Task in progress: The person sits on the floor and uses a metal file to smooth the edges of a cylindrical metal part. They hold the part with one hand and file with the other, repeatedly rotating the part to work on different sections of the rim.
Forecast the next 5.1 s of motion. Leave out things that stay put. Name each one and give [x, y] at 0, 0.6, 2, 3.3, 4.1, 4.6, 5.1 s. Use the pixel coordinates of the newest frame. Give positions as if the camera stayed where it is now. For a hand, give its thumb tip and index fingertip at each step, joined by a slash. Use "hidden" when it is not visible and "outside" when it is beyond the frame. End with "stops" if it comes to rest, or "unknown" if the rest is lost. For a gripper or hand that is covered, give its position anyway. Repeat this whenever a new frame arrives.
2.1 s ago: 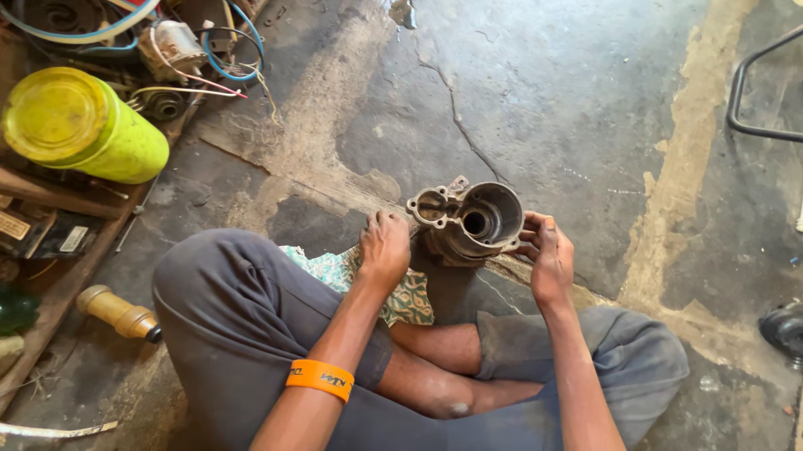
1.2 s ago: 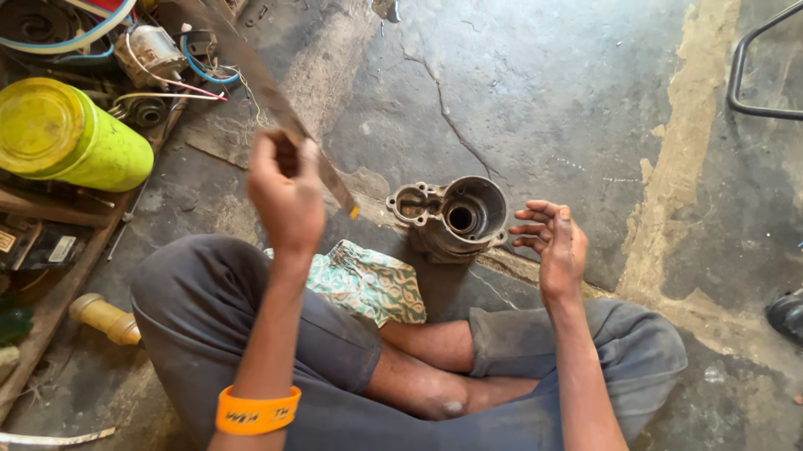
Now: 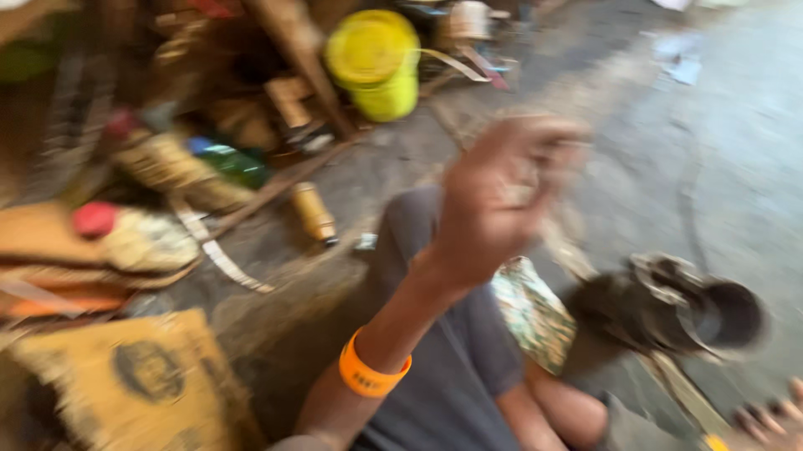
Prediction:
flat rusty metal file blade with yellow end: [684, 395] hidden [721, 373] [701, 384] [695, 391] [720, 376] [705, 388]
cylindrical metal housing: [671, 313] [671, 313] [663, 329] [670, 327] [666, 325] [670, 326] [679, 331]
left hand: [553, 170]/[555, 152] [411, 286]/[404, 259] [686, 381]/[746, 300] [702, 384]/[738, 284] [695, 376]/[733, 282] [703, 381]/[739, 284] [702, 385]/[749, 289]
right hand: [746, 389]/[723, 361] [616, 349]/[588, 337] [719, 389]/[706, 380] [692, 389]/[749, 367] [684, 394]/[739, 371] [702, 384]/[755, 361] [694, 392]/[739, 368]

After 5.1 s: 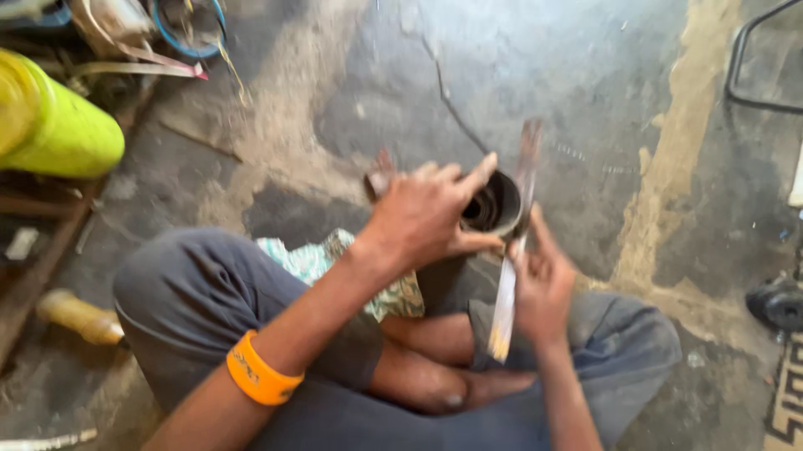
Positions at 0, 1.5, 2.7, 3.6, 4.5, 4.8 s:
flat rusty metal file blade with yellow end: [516, 241] [517, 235] [517, 222] [516, 226] [523, 225] [521, 220]

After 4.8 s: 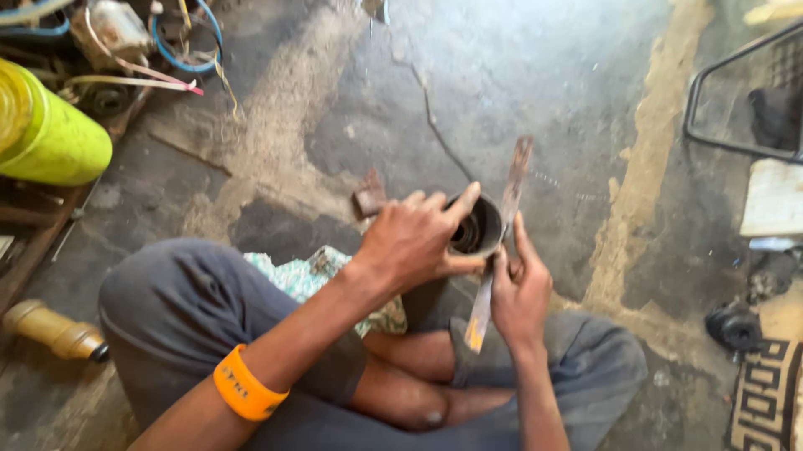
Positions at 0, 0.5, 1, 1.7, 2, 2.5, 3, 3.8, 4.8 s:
flat rusty metal file blade with yellow end: [499, 243] [494, 268] [501, 255] [504, 284] [502, 283] [503, 265] [501, 305] [496, 277] [488, 271]
left hand: [481, 270]/[472, 182] [482, 270]/[473, 179] [476, 272]/[472, 184] [466, 273]/[490, 189] [464, 273]/[491, 190] [465, 274]/[493, 189] [466, 276]/[490, 190] [483, 271]/[468, 182] [484, 266]/[465, 180]
right hand: [490, 265]/[513, 227] [492, 265]/[510, 230] [496, 273]/[515, 236] [503, 288]/[512, 248] [501, 286]/[511, 248] [502, 288]/[509, 249] [501, 294]/[506, 258] [494, 280]/[522, 244] [482, 278]/[510, 242]

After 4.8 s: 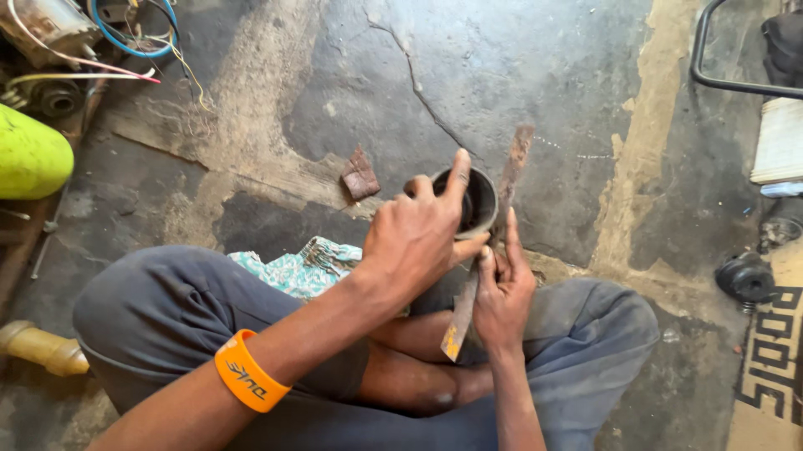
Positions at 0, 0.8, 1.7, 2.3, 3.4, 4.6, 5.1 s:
flat rusty metal file blade with yellow end: [489, 243] [481, 265] [575, 314] [626, 277] [607, 326] [602, 342] [609, 336]
left hand: [484, 239]/[457, 149] [472, 250]/[474, 157] [468, 252]/[487, 157] [468, 256]/[487, 157] [457, 262]/[483, 166] [449, 257]/[492, 174] [465, 249]/[492, 175]
right hand: [483, 251]/[510, 211] [481, 259]/[506, 216] [584, 307]/[584, 278] [581, 240]/[547, 224] [498, 242]/[496, 225] [499, 252]/[497, 236] [503, 251]/[503, 237]

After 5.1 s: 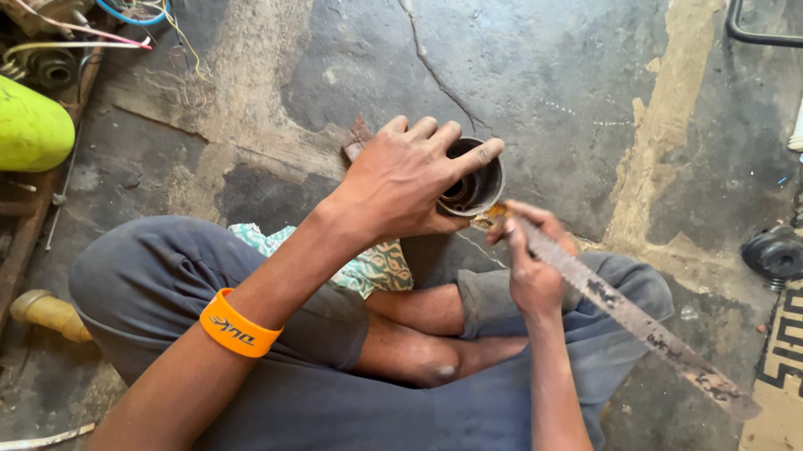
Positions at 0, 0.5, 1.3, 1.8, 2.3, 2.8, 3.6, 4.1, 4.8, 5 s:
flat rusty metal file blade with yellow end: [621, 308] [612, 316] [620, 323] [613, 328] [590, 334] [588, 335] [594, 329] [604, 326] [607, 316] [609, 315]

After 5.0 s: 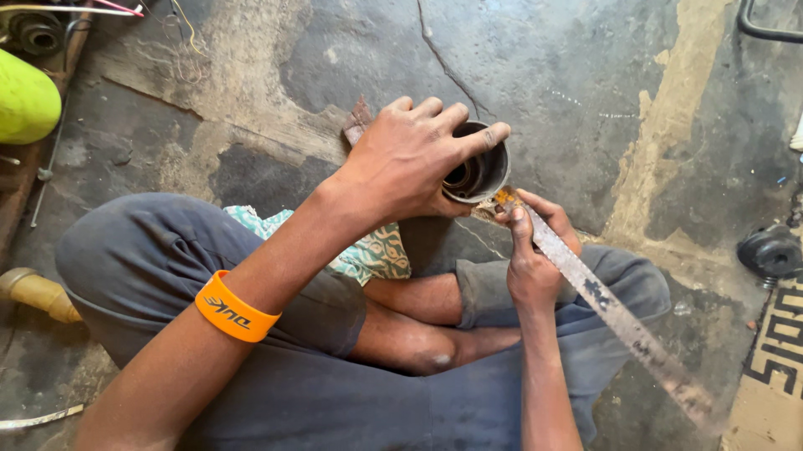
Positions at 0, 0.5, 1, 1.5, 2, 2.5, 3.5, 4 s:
flat rusty metal file blade with yellow end: [607, 307] [616, 302] [600, 327] [585, 321] [598, 307] [584, 315] [583, 307] [580, 320]

